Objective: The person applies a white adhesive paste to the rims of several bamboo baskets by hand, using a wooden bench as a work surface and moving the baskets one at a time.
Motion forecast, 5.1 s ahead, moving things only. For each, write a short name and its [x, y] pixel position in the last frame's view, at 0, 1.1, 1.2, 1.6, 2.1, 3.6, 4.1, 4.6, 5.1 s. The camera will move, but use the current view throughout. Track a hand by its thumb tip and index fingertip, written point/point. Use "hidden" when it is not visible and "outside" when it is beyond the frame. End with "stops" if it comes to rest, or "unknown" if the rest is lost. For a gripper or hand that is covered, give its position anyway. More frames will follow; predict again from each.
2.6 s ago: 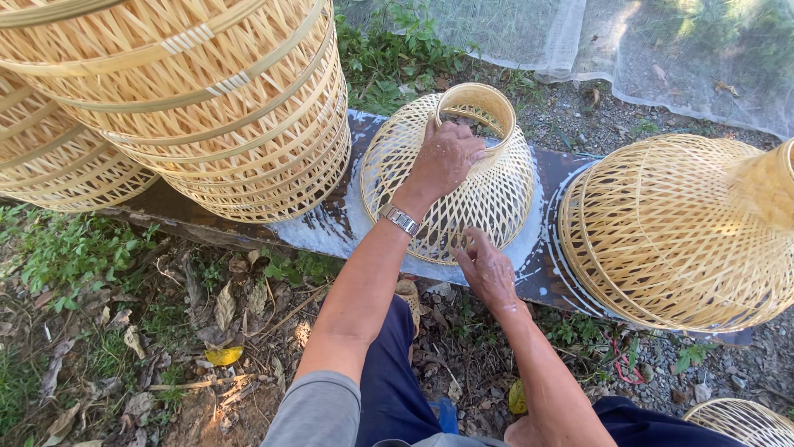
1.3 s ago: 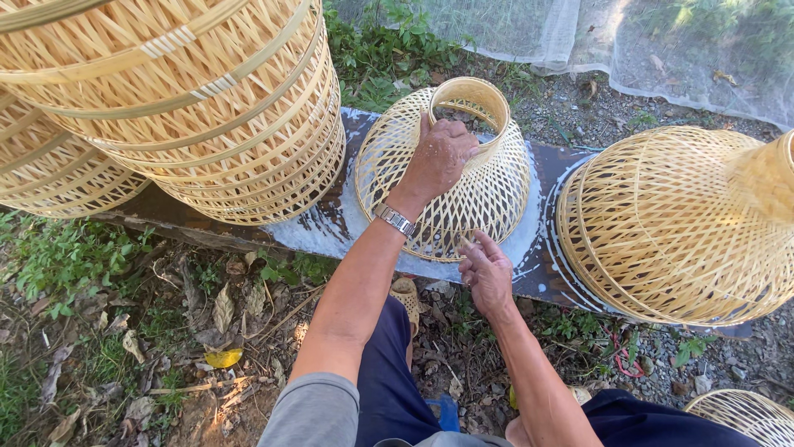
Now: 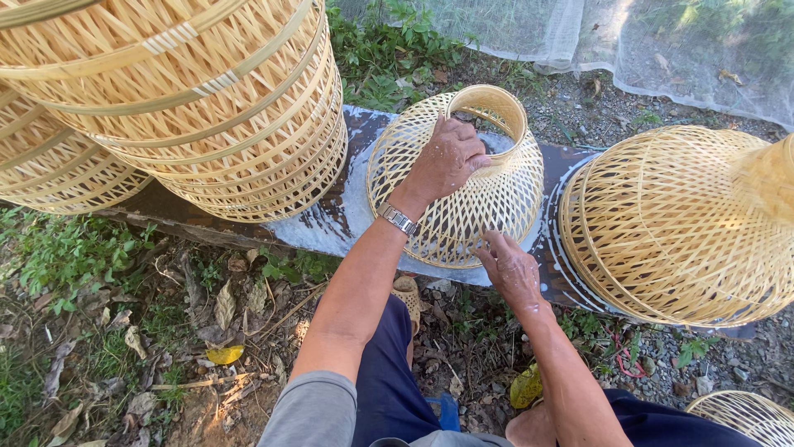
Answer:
left hand: [487, 163]/[476, 158] [487, 154]/[487, 150] [487, 155]/[486, 150] [472, 158]/[476, 148] stops
right hand: [477, 252]/[486, 241] [467, 246]/[477, 233] [467, 245]/[477, 233] [466, 276]/[474, 258] [467, 244]/[479, 228] [458, 248]/[470, 228] [456, 242]/[470, 230] [456, 267]/[464, 248] [471, 257]/[483, 237]

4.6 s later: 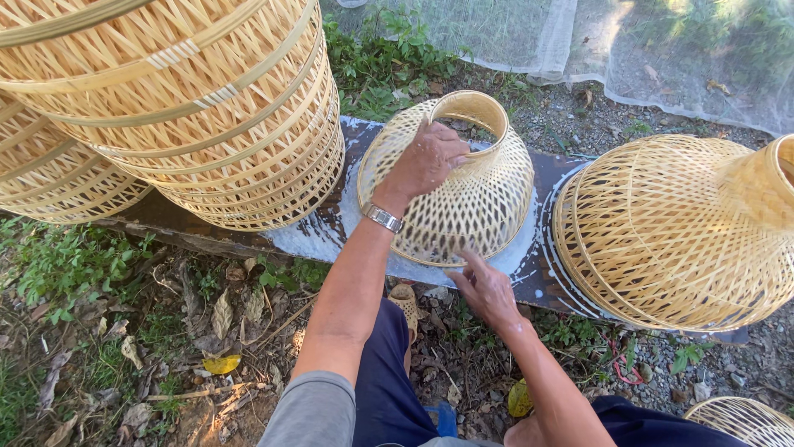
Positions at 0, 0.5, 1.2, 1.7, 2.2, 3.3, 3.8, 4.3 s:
right hand: [453, 274]/[461, 255] [467, 263]/[479, 244] [451, 250]/[461, 234] [450, 254]/[460, 241] [458, 255]/[469, 237] [471, 266]/[481, 248] [453, 244]/[464, 230] [454, 252]/[462, 241]

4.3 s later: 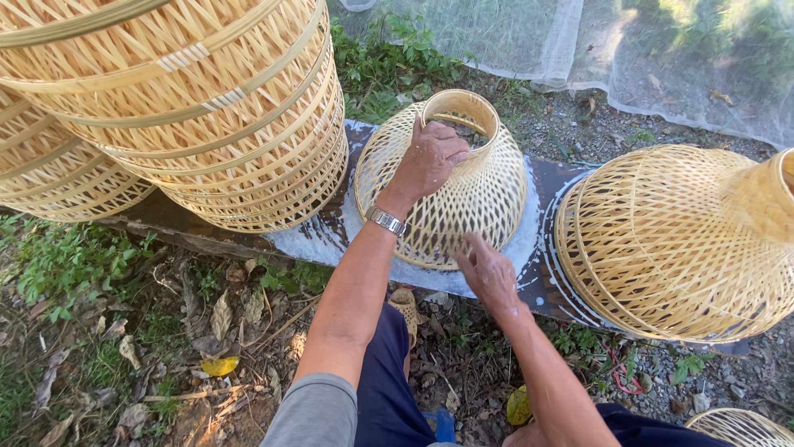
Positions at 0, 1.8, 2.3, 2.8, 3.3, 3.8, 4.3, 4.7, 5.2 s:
woven bamboo basket with neck: [443, 181] [471, 147] [749, 327] outside outside outside outside stops
left hand: [467, 158]/[466, 153] [350, 102]/[335, 86] [458, 167]/[455, 147] [443, 184]/[444, 168] [412, 176]/[413, 162] [416, 180]/[417, 165] [417, 182]/[417, 164] [423, 182]/[423, 166] [459, 181]/[462, 161]
right hand: [457, 256]/[466, 245] [527, 112]/[533, 106] unknown

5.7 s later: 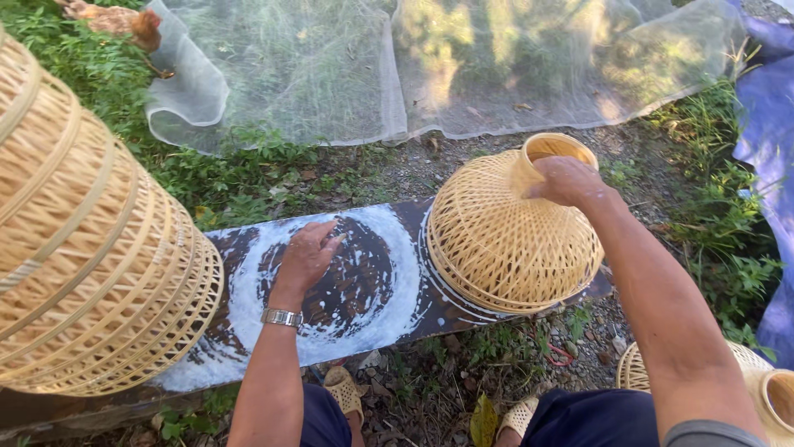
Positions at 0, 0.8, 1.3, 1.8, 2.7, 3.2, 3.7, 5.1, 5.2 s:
woven bamboo basket with neck: [519, 223] [468, 154] [338, 244] [337, 250] stops
left hand: [338, 240]/[334, 223] [295, 218]/[285, 203] [290, 205]/[273, 183] [352, 230]/[345, 220] [356, 226]/[354, 216] [345, 232]/[345, 223] [353, 228]/[351, 222] stops
right hand: [526, 197]/[533, 180] [477, 141]/[470, 117] [349, 227]/[352, 217] [387, 299]/[386, 283] [365, 317]/[370, 297] [387, 320]/[390, 298] [372, 313]/[376, 289] [356, 325]/[357, 300] [357, 324]/[358, 301]

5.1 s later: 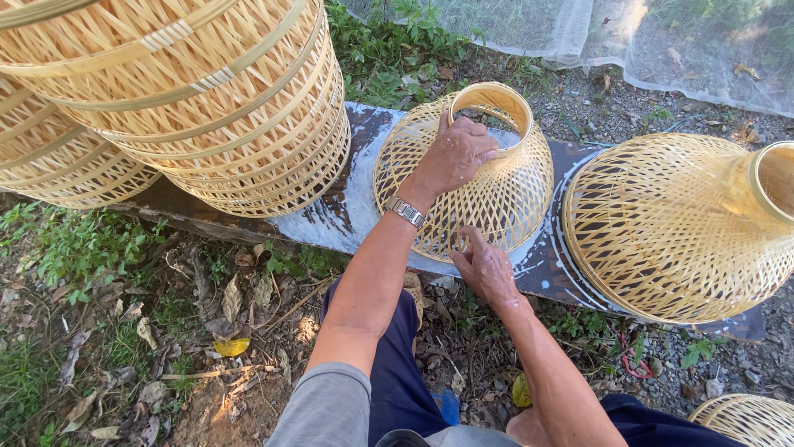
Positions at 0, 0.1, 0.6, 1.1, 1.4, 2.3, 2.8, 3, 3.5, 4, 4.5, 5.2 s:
left hand: [494, 157]/[493, 154] [495, 157]/[494, 153] [485, 150]/[496, 149] [498, 151]/[497, 146] [497, 151]/[494, 148] [489, 152]/[492, 143] [494, 152]/[492, 147] [494, 153]/[493, 147] [486, 153]/[489, 135] [488, 146]/[491, 140] stops
right hand: [452, 255]/[463, 232] [453, 255]/[464, 233] [463, 268]/[474, 247] [464, 256]/[474, 233] [460, 255]/[470, 231] [474, 263]/[485, 244] [468, 247]/[479, 229] [468, 248]/[480, 232] [469, 269]/[479, 250] [467, 245]/[479, 222] [465, 240]/[479, 225] [462, 261]/[470, 243]

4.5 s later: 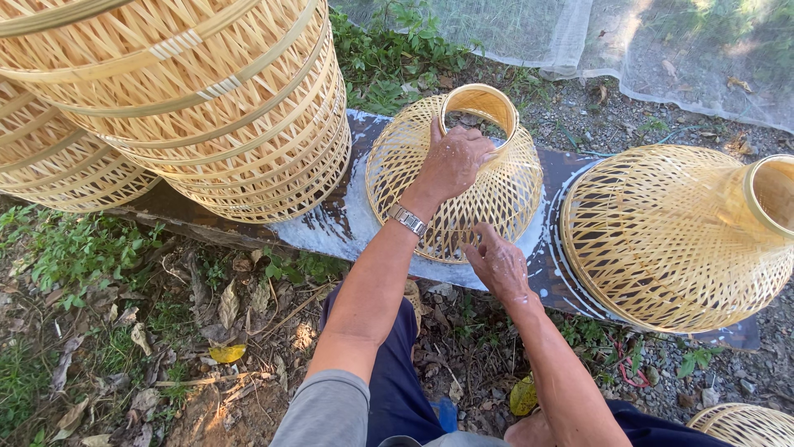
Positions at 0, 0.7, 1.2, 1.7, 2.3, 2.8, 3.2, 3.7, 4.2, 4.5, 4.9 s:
right hand: [465, 248]/[478, 233] [461, 269]/[469, 251] [468, 251]/[483, 235] [453, 278]/[463, 259] [464, 257]/[475, 234] [460, 255]/[471, 236] [463, 272]/[471, 252] [446, 268]/[456, 241] [431, 253]/[437, 220] [434, 259]/[443, 229] [464, 253]/[474, 235]

